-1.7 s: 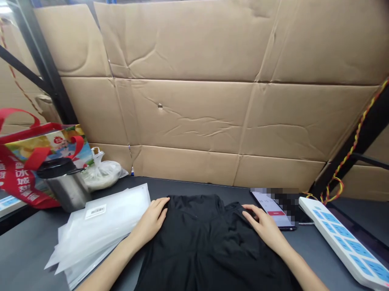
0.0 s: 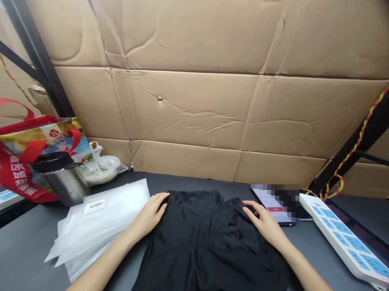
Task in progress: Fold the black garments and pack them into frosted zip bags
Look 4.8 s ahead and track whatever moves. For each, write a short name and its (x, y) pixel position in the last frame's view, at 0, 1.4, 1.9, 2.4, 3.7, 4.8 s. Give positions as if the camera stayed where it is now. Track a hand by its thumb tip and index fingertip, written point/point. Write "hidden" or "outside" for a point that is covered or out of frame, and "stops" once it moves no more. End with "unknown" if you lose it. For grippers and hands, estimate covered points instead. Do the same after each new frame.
black garment: (208, 242) (208, 242) (208, 242) (203, 243) (210, 248) (211, 221)
left hand: (166, 203)/(171, 195) (158, 194)/(164, 190) (161, 200)/(166, 195) (168, 193)/(171, 192) (176, 225)/(186, 215) (166, 205)/(166, 205)
right hand: (245, 208)/(242, 205) (260, 195)/(244, 196) (258, 196)/(244, 197) (215, 194)/(212, 190) (245, 204)/(242, 204) (242, 198)/(246, 210)

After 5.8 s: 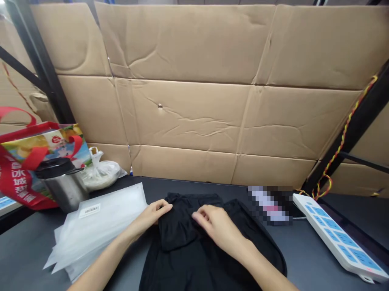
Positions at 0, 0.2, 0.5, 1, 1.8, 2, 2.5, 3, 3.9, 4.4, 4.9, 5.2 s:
black garment: (185, 222) (197, 223) (204, 221) (187, 225) (196, 227) (195, 230) (232, 194) (205, 236) (202, 212) (202, 211) (196, 214) (196, 213)
frosted zip bag: (102, 219) (102, 219) (102, 219) (102, 219) (102, 219) (105, 217) (184, 203) (192, 210) (195, 210) (196, 211) (192, 215) (192, 214)
left hand: (174, 205)/(168, 213) (167, 206)/(169, 213) (178, 212)/(178, 211) (180, 214)/(181, 215) (155, 208)/(156, 202) (113, 222)/(113, 221) (194, 220)/(195, 225) (198, 217)/(198, 224) (203, 222)/(210, 207) (199, 239)/(215, 230) (226, 221)/(224, 219) (227, 224)/(226, 221)
right hand: (201, 211)/(203, 217) (219, 209)/(227, 211) (229, 208)/(240, 214) (184, 234)/(190, 219) (214, 234)/(192, 218) (215, 243)/(193, 219) (236, 202)/(233, 186) (229, 249)/(198, 234) (210, 235)/(198, 227) (237, 220)/(221, 213) (231, 220)/(226, 215) (232, 220)/(228, 216)

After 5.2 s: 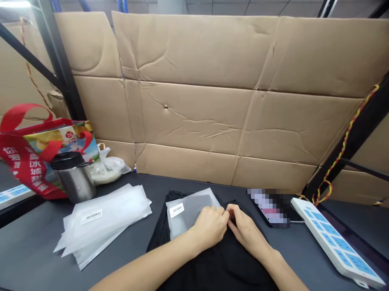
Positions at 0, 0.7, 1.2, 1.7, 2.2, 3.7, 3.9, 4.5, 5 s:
black garment: (196, 210) (195, 210) (199, 211) (200, 214) (197, 213) (166, 183) (163, 184) stops
black garment: (214, 257) (214, 257) (214, 257) (214, 257) (214, 257) (214, 257) (209, 240) (209, 243) (216, 246)
frosted zip bag: (192, 210) (192, 211) (196, 210) (197, 216) (195, 214) (162, 183) stops
left hand: (225, 222)/(224, 219) (226, 225)/(226, 222) (171, 236)/(172, 243) (193, 220)/(196, 200) (191, 221)/(192, 201) (164, 193)/(168, 184) (175, 197)/(173, 197) (163, 222)/(168, 225) (172, 212)/(175, 207)
right hand: (230, 219)/(226, 214) (230, 218)/(226, 212) (232, 220)/(216, 211) (231, 224)/(215, 217) (218, 221)/(201, 210) (225, 220)/(219, 209) (224, 207)/(221, 204) (230, 216)/(229, 221) (240, 203)/(241, 204)

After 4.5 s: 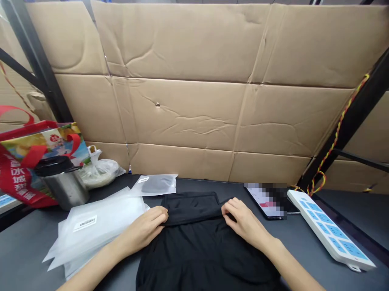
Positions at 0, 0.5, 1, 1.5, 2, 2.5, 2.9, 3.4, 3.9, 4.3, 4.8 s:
black garment: (204, 247) (210, 249) (208, 248) (206, 246) (212, 223) (210, 219) (207, 221) (195, 221) (203, 219) (186, 229) (187, 226)
left hand: (160, 223)/(166, 226) (169, 212)/(172, 207) (169, 215)/(172, 210) outside/(165, 290) (171, 209)/(166, 217) (169, 210)/(167, 210) (177, 209)/(172, 212) (174, 206)/(172, 214) (184, 212)/(180, 214) (184, 213)/(181, 216) (156, 221)/(154, 217)
right hand: (228, 213)/(227, 218) (238, 199)/(239, 200) (242, 227)/(237, 226) (255, 284)/(245, 267) (236, 203)/(238, 212) (247, 222)/(263, 226) (246, 198)/(245, 195) (225, 207)/(234, 212) (230, 206)/(235, 205) (189, 262)/(186, 228) (206, 240)/(187, 223)

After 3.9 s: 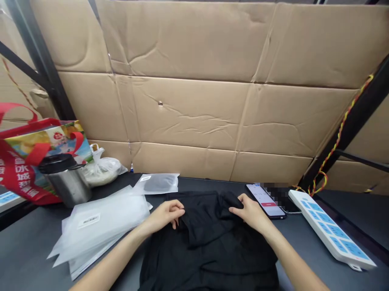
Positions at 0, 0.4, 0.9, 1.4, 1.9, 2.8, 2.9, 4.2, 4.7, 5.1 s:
black garment: (208, 218) (194, 228) (192, 225) (193, 226) (235, 197) (200, 245) (201, 241) (215, 199) (195, 230) (198, 203)
frosted zip bag: (102, 221) (102, 221) (102, 221) (107, 218) (189, 220) (184, 212) (182, 208) (180, 208) (184, 203) (191, 201)
left hand: (186, 211)/(182, 213) (186, 212)/(182, 215) (158, 220)/(157, 216) (120, 223)/(114, 230) (199, 238)/(207, 240) (200, 221)/(197, 226) (197, 216)/(195, 224) (189, 224)/(188, 228) (184, 212)/(184, 218) (194, 214)/(198, 213)
right hand: (231, 206)/(236, 204) (192, 260)/(189, 227) (208, 239)/(190, 222) (207, 240)/(190, 217) (245, 191)/(238, 188) (224, 261)/(195, 242) (224, 252)/(200, 231) (216, 212)/(210, 195) (214, 245)/(189, 220) (191, 225)/(179, 210)

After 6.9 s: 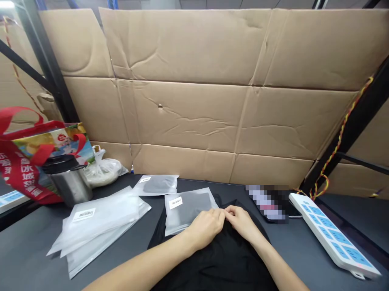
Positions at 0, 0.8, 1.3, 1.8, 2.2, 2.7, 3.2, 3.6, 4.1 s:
black garment: (194, 209) (200, 208) (201, 208) (173, 169) (160, 181) (157, 180) stops
black garment: (213, 257) (213, 257) (213, 257) (213, 257) (213, 257) (204, 245) (195, 250) (194, 258) (202, 259)
frosted zip bag: (190, 210) (196, 209) (197, 209) (166, 170) (155, 182) (153, 180) stops
left hand: (215, 221)/(221, 222) (185, 225)/(186, 220) (202, 231)/(205, 203) (156, 183)/(174, 170) (158, 197)/(163, 182) (171, 198)/(175, 194) (169, 204)/(172, 203) (164, 201)/(166, 203) (167, 213)/(176, 204)
right hand: (224, 211)/(224, 219) (226, 217)/(230, 223) (226, 215)/(230, 222) (226, 207)/(226, 217) (226, 208)/(225, 217) (222, 198)/(220, 200) (212, 201)/(209, 196) (217, 198)/(213, 198) (234, 202)/(232, 203)

